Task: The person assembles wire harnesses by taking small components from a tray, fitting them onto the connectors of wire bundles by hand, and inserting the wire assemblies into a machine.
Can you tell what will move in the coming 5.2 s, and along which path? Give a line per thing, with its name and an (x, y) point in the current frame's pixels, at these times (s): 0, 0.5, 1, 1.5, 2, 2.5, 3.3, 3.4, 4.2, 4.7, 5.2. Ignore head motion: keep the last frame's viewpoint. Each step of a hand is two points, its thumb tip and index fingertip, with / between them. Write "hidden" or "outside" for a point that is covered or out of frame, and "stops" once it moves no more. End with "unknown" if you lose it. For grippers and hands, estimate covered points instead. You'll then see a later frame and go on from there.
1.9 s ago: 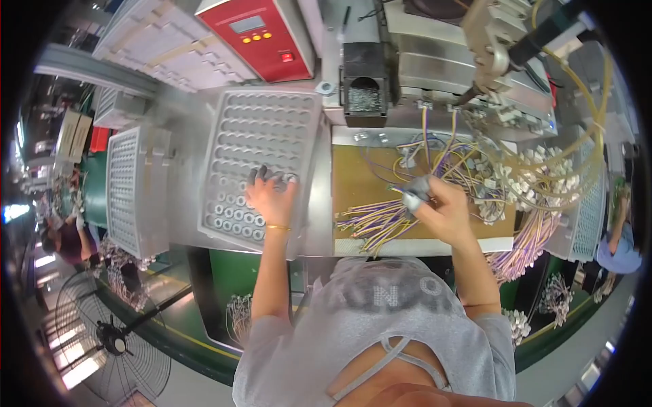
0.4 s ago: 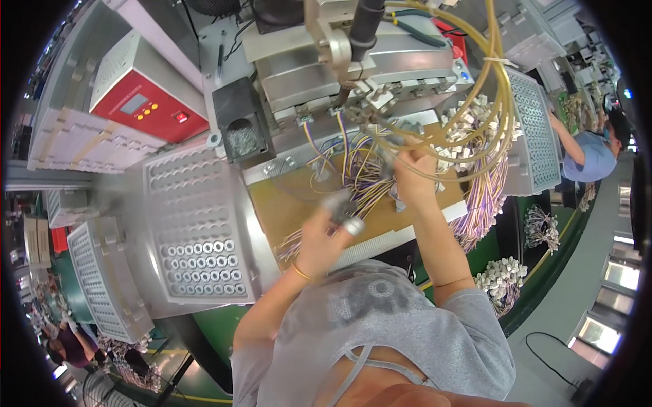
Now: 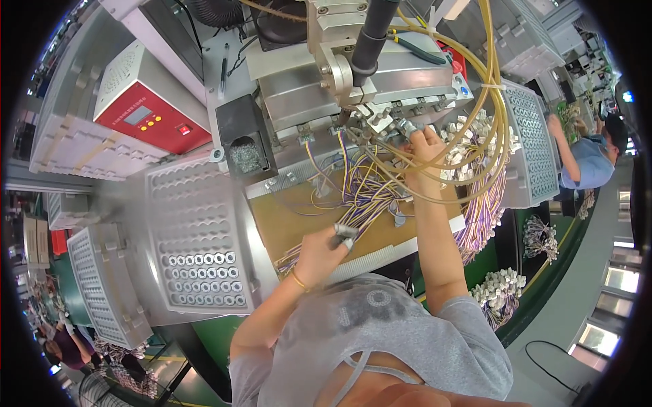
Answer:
yellow and purple wire harness: (417, 157) hidden hidden hidden hidden hidden hidden hidden hidden hidden (402, 136)
yellow and purple wire harness: hidden hidden (348, 227) (340, 223) (344, 229) (364, 224) (429, 158) (429, 156) hidden hidden hidden
yellow and purple wire harness: hidden hidden hidden hidden hidden hidden hidden hidden hidden (326, 236) (350, 226)
small round metal component: hidden hidden (166, 272) (267, 228) (308, 236) (330, 222) (422, 124) (422, 122) hidden hidden hidden
small round metal component: hidden hidden hidden hidden hidden hidden hidden hidden hidden (178, 263) (269, 228)
left hand: (346, 242)/(349, 232) (272, 254)/(273, 240) (170, 267)/(164, 271) (268, 234)/(261, 212) (312, 248)/(300, 218) (323, 230)/(328, 209) (347, 249)/(349, 234) (347, 247)/(347, 233) (271, 249)/(271, 238) (183, 263)/(174, 266) (272, 234)/(265, 211)
right hand: (411, 131)/(408, 130) (386, 185)/(384, 175) (335, 238)/(323, 232) (320, 228)/(319, 223) (327, 234)/(333, 229) (333, 229)/(327, 219) (430, 132)/(426, 131) (430, 129)/(425, 127) (412, 191)/(413, 188) (321, 245)/(316, 241) (334, 230)/(329, 219)

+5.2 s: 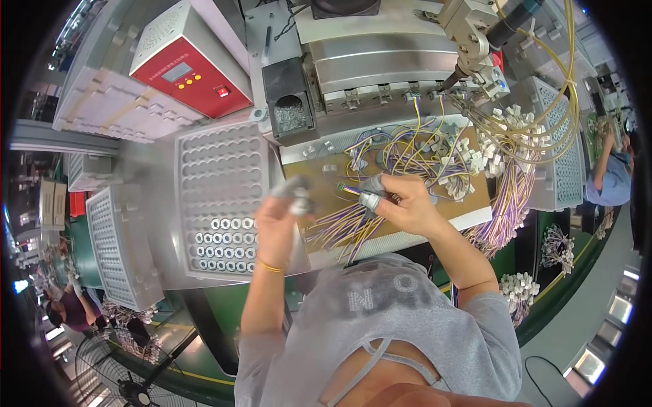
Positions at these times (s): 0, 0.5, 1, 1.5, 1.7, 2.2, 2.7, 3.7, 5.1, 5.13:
yellow and purple wire harness: (385, 198) (392, 200) (406, 201) (486, 148) (481, 142) (479, 131) hidden hidden hidden hidden
yellow and purple wire harness: hidden hidden hidden hidden hidden hidden (345, 194) (367, 191) (373, 141) (372, 141)
small round metal component: (302, 194) (353, 199) (372, 189) (484, 118) (479, 109) hidden hidden hidden hidden hidden
small round metal component: hidden hidden hidden hidden hidden hidden hidden (321, 192) (354, 109) (354, 109)
left hand: (304, 201)/(299, 178) (353, 210)/(349, 181) (360, 192)/(367, 178) (374, 210)/(379, 200) (361, 212)/(361, 194) (352, 216)/(356, 203) (309, 210)/(304, 188) (326, 203)/(320, 177) (357, 212)/(360, 204) (353, 213)/(357, 204)
right hand: (369, 201)/(365, 189) (370, 200)/(375, 199) (380, 196)/(382, 192) (490, 119)/(491, 125) (484, 114)/(484, 121) (484, 99)/(479, 100) (361, 206)/(370, 190) (348, 193)/(352, 191) (366, 123)/(378, 132) (364, 124)/(374, 132)

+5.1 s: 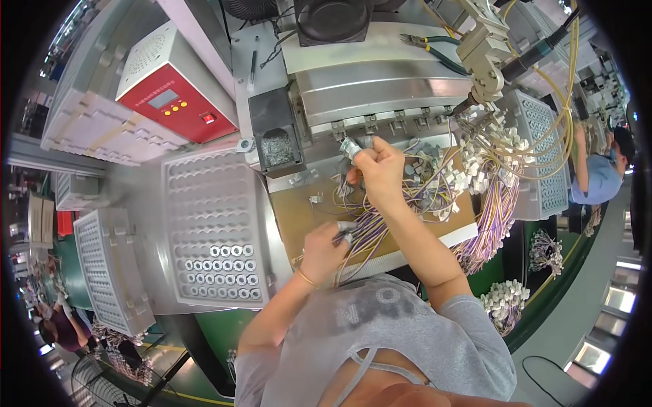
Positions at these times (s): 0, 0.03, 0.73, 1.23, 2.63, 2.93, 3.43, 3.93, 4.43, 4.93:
yellow and purple wire harness: (362, 171) (361, 171) (344, 157) stops
yellow and purple wire harness: hidden hidden (336, 234) (346, 220) (355, 226) (361, 210) (389, 167) (373, 149) stops
yellow and purple wire harness: hidden hidden hidden hidden hidden hidden hidden hidden (340, 222) (362, 205)
small round metal component: hidden hidden hidden hidden (323, 221) (333, 204) (370, 138) (372, 125) stops
left hand: (346, 236)/(349, 228) (342, 237)/(346, 229) (291, 240)/(292, 224) (267, 239)/(258, 223) (315, 223)/(316, 207) (331, 224)/(329, 193) (341, 243)/(346, 233) (318, 235)/(320, 223) (288, 227)/(287, 211) (234, 241)/(223, 234)
right hand: (354, 150)/(366, 159) (352, 151)/(361, 160) (338, 238)/(327, 230) (338, 224)/(335, 216) (334, 228)/(346, 223) (344, 202)/(341, 197) (377, 146)/(377, 149) (371, 200)/(366, 190) (353, 223)/(343, 205) (359, 213)/(351, 198)

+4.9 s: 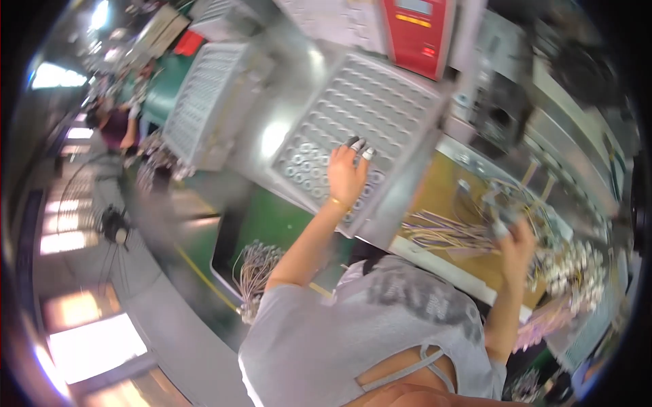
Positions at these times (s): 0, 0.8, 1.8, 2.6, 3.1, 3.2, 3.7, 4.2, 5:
yellow and purple wire harness: (504, 226) (497, 233) (504, 243) (552, 225) hidden hidden hidden hidden hidden
yellow and purple wire harness: hidden hidden hidden hidden (505, 252) (505, 250) (499, 240) (506, 245) (519, 253)
small round metal component: (359, 153) (484, 208) (506, 225) (574, 198) hidden hidden hidden hidden hidden
small round metal component: (373, 169) (373, 169) (373, 169) (373, 169) (359, 158) (356, 157) (380, 155) (485, 221) (506, 226)
left hand: (375, 160)/(370, 147) (470, 217)/(478, 192) (488, 236)/(500, 207) (448, 209)/(461, 201) (403, 177)/(407, 161) (378, 167)/(372, 153) (386, 163)/(384, 150) (480, 227)/(490, 202) (502, 224)/(511, 213)
right hand: (498, 229)/(501, 213) (488, 226)/(490, 224) (497, 226)/(498, 214) (562, 212)/(556, 210) (493, 247)/(495, 238) (496, 248)/(498, 240) (488, 232)/(489, 227) (495, 232)/(497, 231) (507, 240)/(508, 235)

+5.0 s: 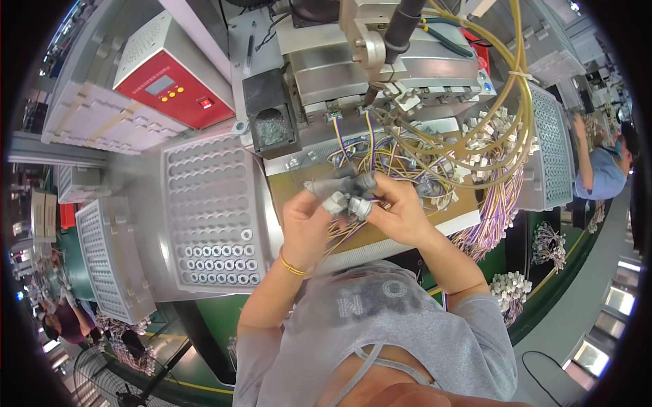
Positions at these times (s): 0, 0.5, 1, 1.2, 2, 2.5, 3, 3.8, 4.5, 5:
yellow and purple wire harness: (382, 205) (445, 141) (436, 135) hidden hidden hidden hidden hidden hidden hidden
yellow and purple wire harness: hidden hidden hidden hidden (353, 213) (362, 211) (371, 211) (383, 213) (460, 162) (449, 139)
small round metal component: (347, 195) (432, 109) (425, 102) hidden hidden hidden hidden hidden hidden hidden
small round metal component: (246, 235) (246, 235) (246, 235) (246, 235) (245, 235) (309, 214) (335, 213) (349, 216) (456, 136) (447, 105)
left hand: (341, 198)/(344, 180) (368, 191)/(367, 169) (356, 222)/(357, 212) (314, 234)/(320, 225) (244, 241)/(229, 239) (306, 219)/(302, 196) (335, 224)/(327, 193) (351, 226)/(346, 197) (361, 218)/(365, 202) (359, 227)/(363, 216)
right hand: (359, 206)/(356, 201) (438, 122)/(440, 128) (433, 106)/(429, 118) (437, 130)/(434, 135) (346, 218)/(338, 208) (344, 213)/(340, 205) (354, 212)/(356, 207) (368, 218)/(377, 211) (446, 140)/(447, 139) (449, 110)/(445, 114)

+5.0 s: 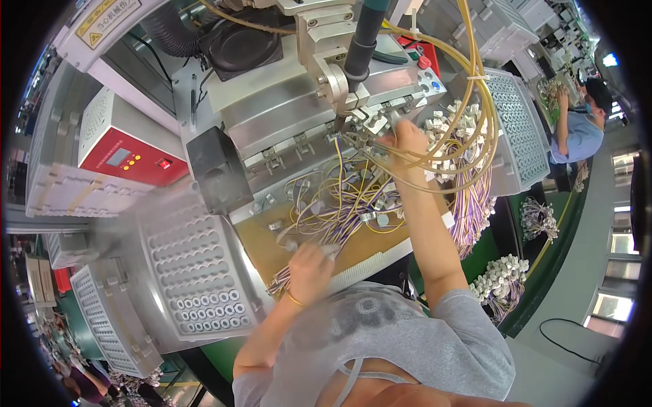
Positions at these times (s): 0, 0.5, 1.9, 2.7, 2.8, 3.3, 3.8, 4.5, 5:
yellow and purple wire harness: (402, 149) hidden hidden hidden hidden hidden (398, 130) stops
yellow and purple wire harness: hidden hidden (328, 238) (336, 245) (337, 245) (365, 228) (422, 143) (421, 144) (425, 132)
small round metal component: hidden hidden (284, 246) (304, 255) (305, 252) (333, 231) (412, 120) (410, 118) hidden
left hand: (330, 255)/(332, 244) (267, 282)/(268, 267) (282, 257)/(274, 230) (307, 262)/(296, 238) (306, 258)/(295, 236) (316, 245)/(323, 218) (159, 315)/(331, 369) (300, 255)/(300, 243) (272, 261)/(270, 247)
right hand: (396, 121)/(392, 126) (360, 210)/(356, 198) (305, 242)/(308, 239) (320, 255)/(333, 245) (318, 252)/(336, 243) (342, 229)/(342, 220) (427, 114)/(427, 121) (420, 115)/(417, 119) (425, 108)/(412, 111)

